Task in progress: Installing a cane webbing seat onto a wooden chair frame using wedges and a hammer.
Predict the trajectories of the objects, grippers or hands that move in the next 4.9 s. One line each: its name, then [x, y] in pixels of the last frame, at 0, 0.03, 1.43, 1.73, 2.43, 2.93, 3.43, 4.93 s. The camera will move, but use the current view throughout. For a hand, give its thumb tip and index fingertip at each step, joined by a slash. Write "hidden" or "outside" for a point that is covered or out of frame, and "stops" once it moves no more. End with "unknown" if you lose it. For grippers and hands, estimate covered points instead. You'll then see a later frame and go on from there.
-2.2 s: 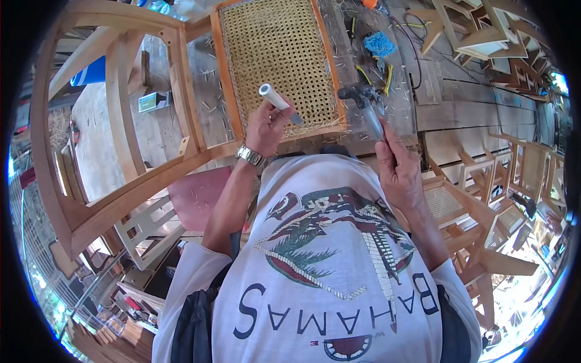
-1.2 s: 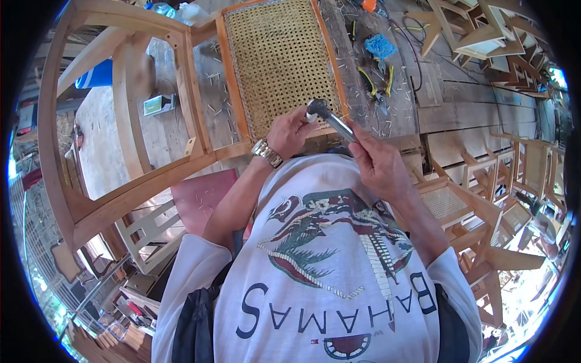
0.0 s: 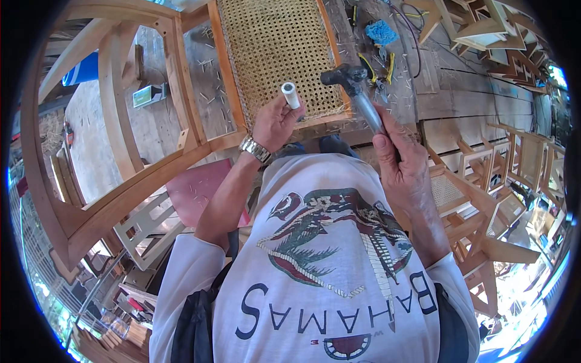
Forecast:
claw hammer with metal handle: [367, 109] [365, 109] [371, 118] [345, 121] [352, 116] [329, 111] [353, 109] [329, 114]
white-handled chisel: [292, 98] [293, 100] [297, 108] [302, 111] [277, 103] [294, 110] [257, 105] [272, 111]
left hand: [301, 110]/[300, 105] [301, 112]/[301, 106] [301, 117]/[296, 111] [304, 119]/[299, 111] [287, 114]/[285, 109] [296, 122]/[293, 114] [271, 111]/[270, 105] [280, 123]/[278, 115]
right hand: [378, 137]/[380, 103] [378, 138]/[379, 104] [368, 149]/[372, 108] [352, 151]/[350, 117] [364, 143]/[365, 114] [346, 143]/[349, 107] [361, 140]/[364, 110] [345, 147]/[347, 114]

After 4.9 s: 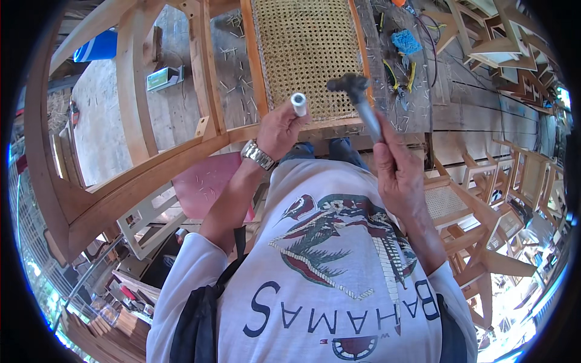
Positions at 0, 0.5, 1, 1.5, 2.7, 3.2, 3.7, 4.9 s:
claw hammer with metal handle: [367, 114] [340, 131] [366, 125] [347, 130] [322, 131] [360, 118] [357, 133] [349, 132]
white-handled chisel: [300, 106] [309, 114] [286, 104] [298, 111] [293, 115] [260, 102] [283, 111] [274, 114]
left hand: [307, 118]/[305, 111] [312, 121]/[309, 112] [294, 116]/[294, 110] [302, 121]/[302, 112] [298, 124]/[293, 117] [274, 110]/[274, 102] [289, 123]/[285, 117] [281, 126]/[280, 120]
right hand: [379, 148]/[384, 117] [358, 154]/[359, 122] [376, 153]/[378, 123] [349, 157]/[352, 123] [345, 160]/[344, 126] [366, 148]/[369, 120] [358, 166]/[364, 127] [351, 164]/[359, 126]

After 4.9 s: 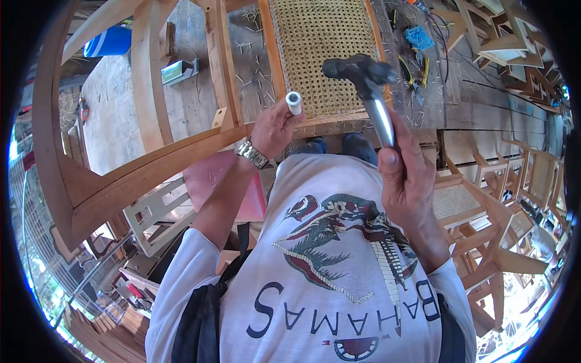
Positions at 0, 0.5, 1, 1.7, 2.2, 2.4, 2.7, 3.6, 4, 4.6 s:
claw hammer with metal handle: [378, 115] [342, 120] [366, 118] [324, 121] [420, 90] [411, 89] [389, 95] [373, 103] [354, 112] [396, 80]
white-handled chisel: [294, 104] [295, 99] [277, 99] [292, 108] [233, 131] [240, 135] [263, 128] [279, 120] [289, 114] [276, 109]
left hand: [301, 116]/[301, 111] [299, 112]/[297, 108] [289, 111]/[289, 105] [298, 118]/[298, 112] [245, 122]/[242, 121] [254, 126]/[250, 125] [276, 125]/[269, 121] [295, 119]/[285, 114] [300, 117]/[289, 112] [277, 110]/[268, 108]
right hand: [380, 148]/[388, 109] [359, 144]/[359, 113] [376, 143]/[377, 115] [348, 142]/[349, 107] [424, 116]/[421, 98] [419, 115]/[412, 99] [403, 116]/[394, 99] [391, 120]/[380, 100] [370, 126]/[360, 95] [405, 106]/[402, 86]

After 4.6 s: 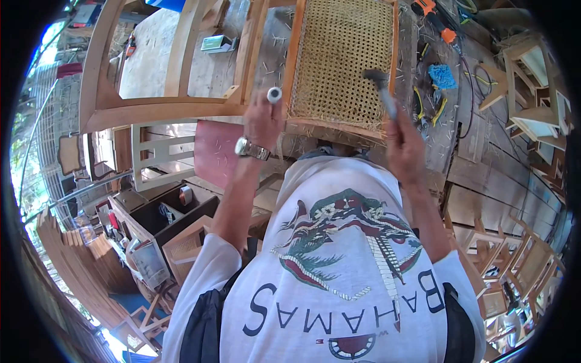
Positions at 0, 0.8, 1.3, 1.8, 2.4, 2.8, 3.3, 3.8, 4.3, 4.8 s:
claw hammer with metal handle: [388, 102] [429, 145] stops
white-handled chisel: [274, 97] [281, 130] [255, 205] [248, 192] [239, 179] [240, 167] [249, 170] [236, 189] [156, 212] [66, 139]
blue sponge: [442, 76] [442, 76] [442, 76] [442, 76] [442, 76] [442, 76] [442, 76] [442, 76] [440, 75] [340, 78]
left hand: [275, 98]/[267, 95] [285, 135]/[282, 124] [266, 203]/[263, 203] [282, 215]/[281, 215] [247, 183]/[246, 181] [246, 172]/[245, 171] [253, 177]/[246, 178] [244, 182]/[242, 184] [156, 192]/[159, 188] [71, 118]/[76, 109]
right hand: [391, 129]/[394, 110] [377, 140]/[384, 116] [298, 159]/[293, 153] [340, 135]/[342, 113] [292, 118]/[299, 103] [305, 64]/[309, 63] [385, 201]/[390, 194] [434, 100]/[453, 92] [439, 85]/[446, 74] [352, 84]/[348, 76]

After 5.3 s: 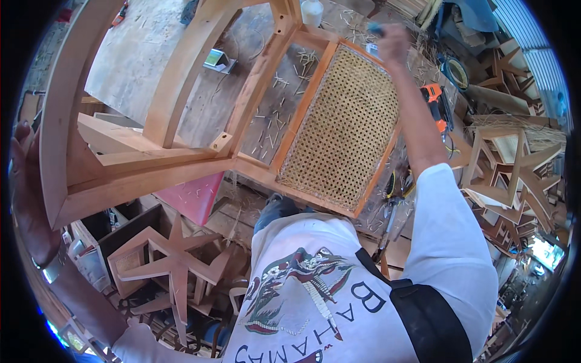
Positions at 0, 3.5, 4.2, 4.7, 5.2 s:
blue sponge: [375, 30] [350, 220] [414, 149] [387, 138] [405, 79]
right hand: [376, 36]/[375, 33] [357, 217]/[357, 216] [415, 151]/[412, 146] [393, 144]/[391, 138] [409, 86]/[409, 74]

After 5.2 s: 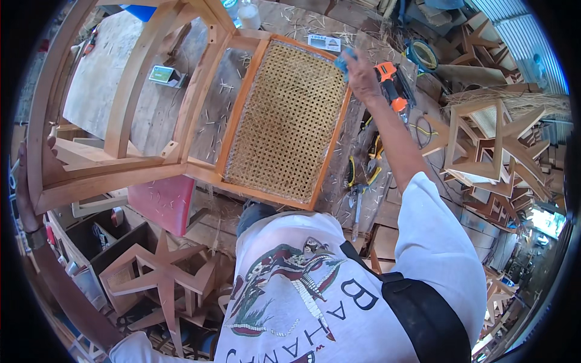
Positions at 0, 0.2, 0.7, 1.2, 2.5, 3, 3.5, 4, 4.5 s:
white-handled chisel: hidden hidden hidden hidden hidden [203, 172] [209, 175] [216, 247] [199, 247]
blue sponge: [345, 61] [334, 97] [346, 96] [310, 158] [281, 169] [384, 173] [369, 190] [379, 187] [390, 173]
right hand: [351, 67]/[349, 55] [336, 112]/[337, 108] [349, 101]/[347, 82] [325, 164]/[315, 155] [289, 177]/[288, 168] [388, 177]/[385, 174] [373, 195]/[370, 193] [385, 190]/[380, 189] [400, 168]/[396, 174]

